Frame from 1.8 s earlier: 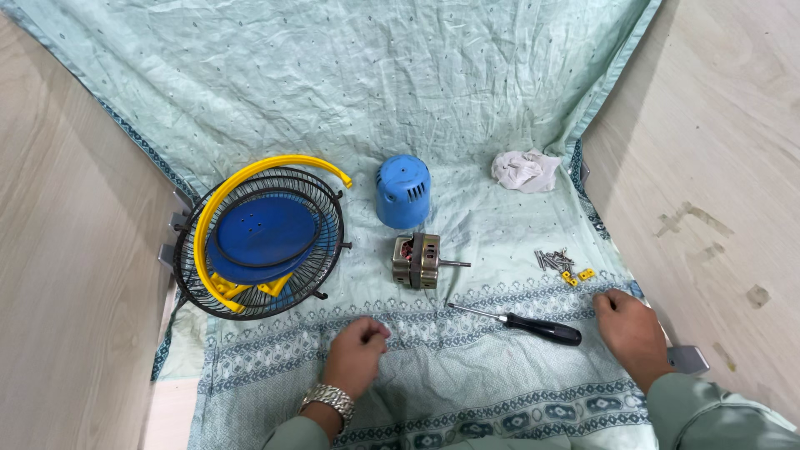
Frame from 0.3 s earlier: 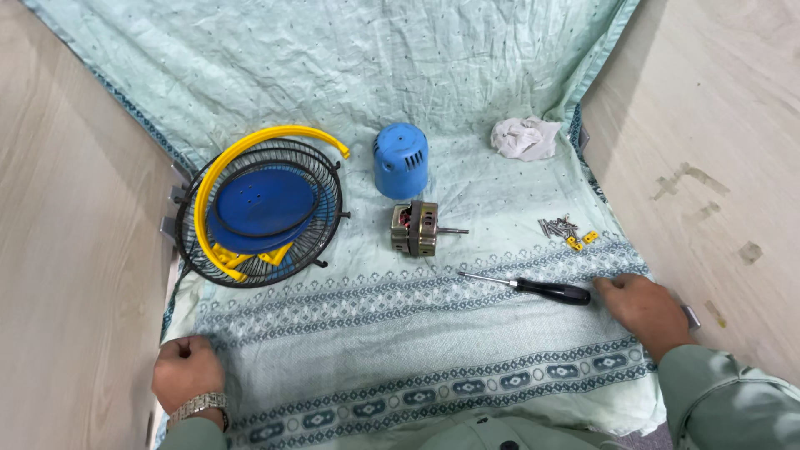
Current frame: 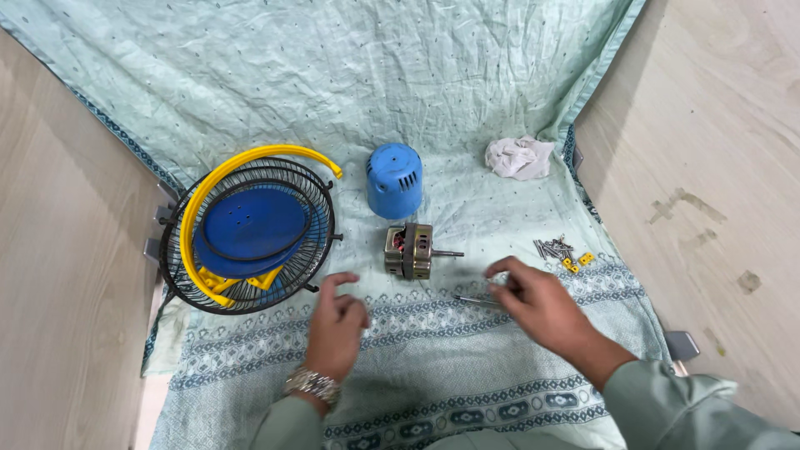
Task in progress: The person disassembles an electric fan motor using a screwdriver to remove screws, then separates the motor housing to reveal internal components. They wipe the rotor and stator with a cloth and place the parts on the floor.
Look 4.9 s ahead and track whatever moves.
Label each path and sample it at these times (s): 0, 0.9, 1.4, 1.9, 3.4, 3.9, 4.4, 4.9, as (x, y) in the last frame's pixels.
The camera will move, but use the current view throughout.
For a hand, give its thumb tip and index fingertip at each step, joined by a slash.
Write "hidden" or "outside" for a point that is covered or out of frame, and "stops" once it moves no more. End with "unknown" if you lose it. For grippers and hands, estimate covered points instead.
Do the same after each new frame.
metal motor front cover: (422, 251) (423, 242) (430, 251) (418, 280) (409, 283) (411, 281) (408, 282) (441, 226)
metal motor rear cover: (394, 250) (399, 246) (401, 244) (420, 309) hidden hidden hidden (417, 310)
stator with red windings: (409, 250) (410, 249) (411, 249) (417, 300) (388, 299) (391, 299) (390, 304) (412, 287)
rotor with shaft: (445, 254) (449, 259) (450, 236) (423, 273) (417, 277) (417, 274) (416, 276) (414, 286)
black-handled screwdriver: (481, 301) (481, 301) (511, 292) (525, 268) (530, 275) stops
left hand: (359, 305)/(357, 281) (433, 255)/(406, 224) (426, 248)/(401, 231) (408, 280)/(390, 260) (416, 323)/(391, 266) stops
right hand: (496, 293)/(490, 283) (530, 251)/(538, 255) (534, 314)/(528, 291) (525, 283)/(532, 251) (423, 321)/(407, 253) (420, 320)/(416, 251) (421, 319)/(407, 249) (447, 259)/(459, 198)

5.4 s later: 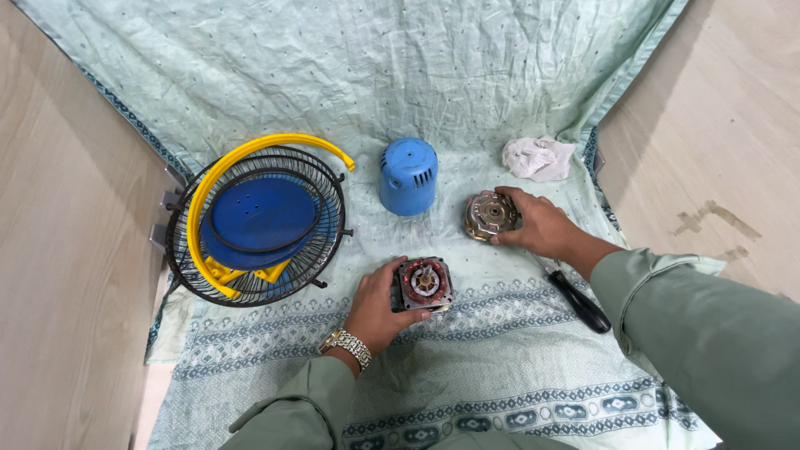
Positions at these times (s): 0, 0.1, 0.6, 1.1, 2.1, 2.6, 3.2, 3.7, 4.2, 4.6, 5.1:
small star-shaped washer: (426, 281) (426, 282) (426, 279) (426, 281) (427, 282) (425, 279) (432, 272) (435, 268) (465, 230) (453, 236) (453, 236)
left hand: (427, 318)/(401, 257) (427, 319)/(401, 258) (427, 319)/(400, 255) (427, 318)/(402, 256) (430, 319)/(401, 257) (431, 310)/(413, 253) (431, 308)/(418, 259) (432, 311)/(423, 257) (431, 309)/(421, 255) (432, 308)/(420, 253) (431, 313)/(404, 252)
right hand: (494, 244)/(499, 191) (496, 241)/(494, 187) (461, 252)/(455, 206) (435, 294)/(433, 267) (441, 289)/(437, 269) (435, 290)/(427, 264) (435, 288)/(434, 267) (437, 284)/(436, 258) (466, 244)/(460, 225) (462, 244)/(445, 216) (431, 309)/(427, 250)

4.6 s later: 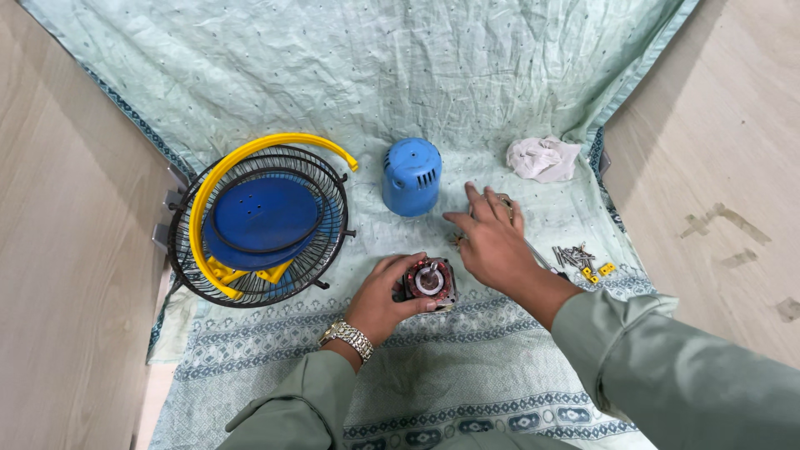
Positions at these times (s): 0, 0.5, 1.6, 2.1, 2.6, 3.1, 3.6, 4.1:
metal motor rear cover: (436, 306) (424, 302) (419, 301) (428, 286) (427, 284) (429, 284) (422, 286) (422, 290)
stator with red windings: (430, 281) (429, 280) (430, 280) (453, 227) (430, 222) (421, 229) stops
right hand: (466, 244)/(449, 215) (434, 309)/(430, 250) (432, 304)/(429, 249) (448, 257)/(450, 201) (431, 250)/(433, 202) (441, 236)/(433, 196) (435, 300)/(426, 260) (431, 289)/(428, 257)

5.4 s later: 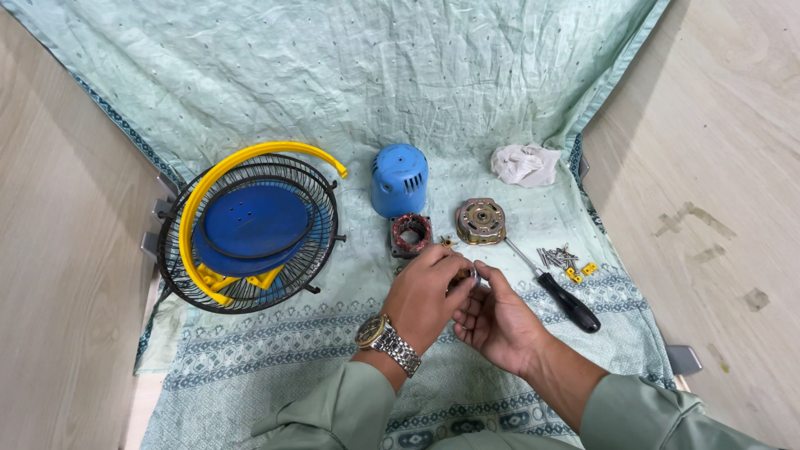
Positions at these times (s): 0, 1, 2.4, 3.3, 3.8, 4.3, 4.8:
metal motor rear cover: (401, 269) (401, 269) (421, 280) (425, 286) (425, 286) (425, 281) (435, 276)
rotor with shaft: (476, 279) (485, 272) (499, 278) (489, 252) stops
small star-shaped washer: hidden (431, 269) (464, 258) stops
white wiping cloth: (525, 165) (525, 165) (525, 165) (525, 165) (510, 184) (550, 237) (513, 265)
left hand: (471, 281)/(467, 267) (440, 278)/(437, 263) (404, 282)/(389, 265) (396, 289)/(394, 289) (397, 290)/(392, 289) (418, 282)/(394, 278) (425, 268)/(408, 260)
right hand: (478, 264)/(468, 289) (500, 260)/(484, 285) (479, 285)/(495, 280) (517, 189)/(507, 141) (526, 203)/(526, 190) (579, 223)/(566, 227) (515, 264)/(506, 255)

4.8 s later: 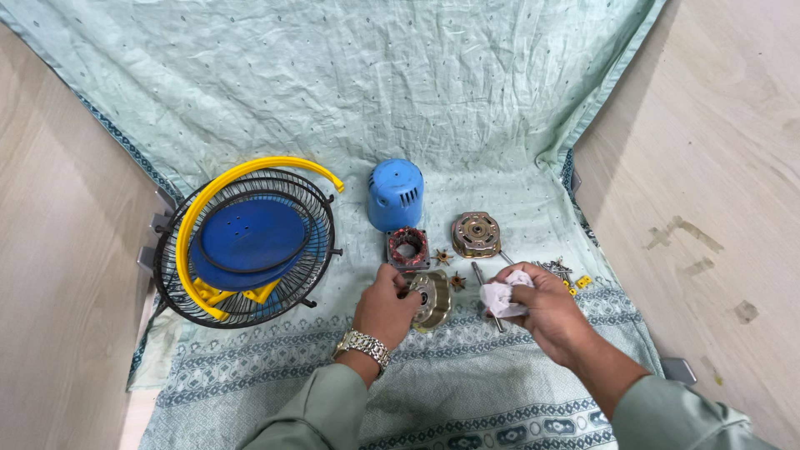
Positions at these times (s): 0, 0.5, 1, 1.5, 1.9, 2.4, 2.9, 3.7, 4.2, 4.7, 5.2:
metal motor rear cover: (429, 300) (431, 322) (431, 322) (433, 315) (434, 291) (421, 298) (420, 304) (435, 309) (428, 308) (426, 297) (435, 307)
white wiping cloth: (504, 295) (468, 317) (465, 317) (472, 335) (467, 299) (462, 314) (451, 324) (467, 299) (462, 312) (463, 309) (472, 305)
left hand: (418, 292)/(401, 284) (421, 292)/(424, 302) (415, 290)/(433, 296) (413, 282)/(431, 291) (412, 254)/(434, 262) (387, 266)/(397, 272) (397, 273)/(413, 289) (415, 276)/(428, 293) (411, 273)/(424, 291) (408, 263)/(417, 284) (422, 269)/(425, 291)
right hand: (508, 286)/(498, 278) (474, 291)/(443, 285) (470, 302)/(455, 299) (467, 305)/(456, 305) (462, 279)/(447, 272) (459, 292)/(446, 284) (442, 304)/(440, 305) (455, 284)/(453, 282) (452, 294)/(441, 281) (453, 283)/(441, 281) (464, 287)/(451, 288)

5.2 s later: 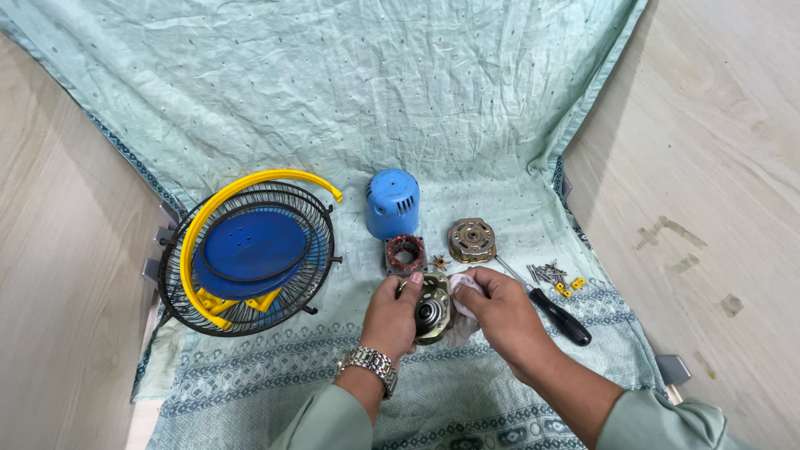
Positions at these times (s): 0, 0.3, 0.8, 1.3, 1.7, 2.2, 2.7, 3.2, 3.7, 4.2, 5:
metal motor rear cover: (430, 309) (429, 310) (426, 310) (422, 298) (423, 296) (423, 291) (417, 285) (413, 285) (414, 262) (419, 265) (438, 300)
white wiping cloth: (464, 300) (461, 297) (462, 300) (461, 292) (454, 296) (452, 275) (447, 289) (440, 304) (430, 280) (426, 305) (456, 280)
left hand: (416, 273)/(420, 294) (419, 274)/(422, 295) (413, 274)/(416, 292) (408, 265)/(409, 285) (404, 265)/(401, 281) (401, 262)/(410, 280) (394, 261)/(409, 275) (392, 269)/(409, 280) (393, 259)/(422, 259) (397, 263)/(422, 265) (432, 268)/(438, 295)
right hand: (457, 288)/(445, 290) (452, 282)/(441, 286) (458, 293)/(445, 290) (454, 281)/(442, 283) (446, 286)/(431, 291) (444, 269)/(448, 260) (434, 273)/(436, 268) (438, 277)/(444, 274) (424, 283)/(435, 269) (428, 312)/(427, 293) (453, 266)/(449, 261)

